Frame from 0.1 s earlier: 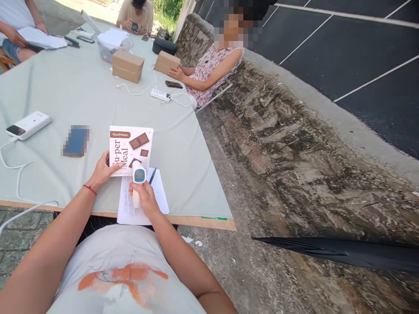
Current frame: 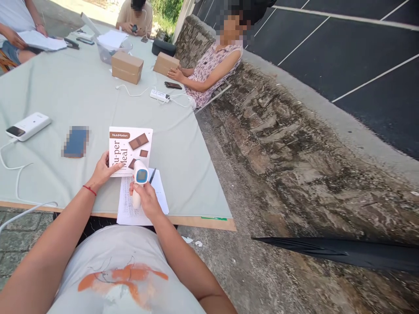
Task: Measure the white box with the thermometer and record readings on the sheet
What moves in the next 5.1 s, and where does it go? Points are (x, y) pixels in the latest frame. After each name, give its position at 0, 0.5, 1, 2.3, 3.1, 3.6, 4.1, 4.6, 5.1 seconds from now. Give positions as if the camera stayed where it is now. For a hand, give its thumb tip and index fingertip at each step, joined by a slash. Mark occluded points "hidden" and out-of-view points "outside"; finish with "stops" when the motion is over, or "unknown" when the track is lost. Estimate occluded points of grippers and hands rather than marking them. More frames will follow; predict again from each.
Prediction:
white printed meal box: (130, 151) (130, 151) (132, 151) (99, 131) stops
white and blue infrared thermometer: (139, 180) (147, 181) (147, 181) (185, 177) stops
left hand: (124, 164)/(118, 152) (124, 166)/(116, 153) (123, 165)/(114, 154) (125, 174)/(127, 170) (125, 173)/(127, 169) (129, 180)/(130, 173) stops
right hand: (134, 183)/(132, 187) (140, 185)/(137, 186) (140, 186)/(137, 185) (166, 175)/(169, 170) (152, 173)/(149, 166) (142, 172)/(141, 170) stops

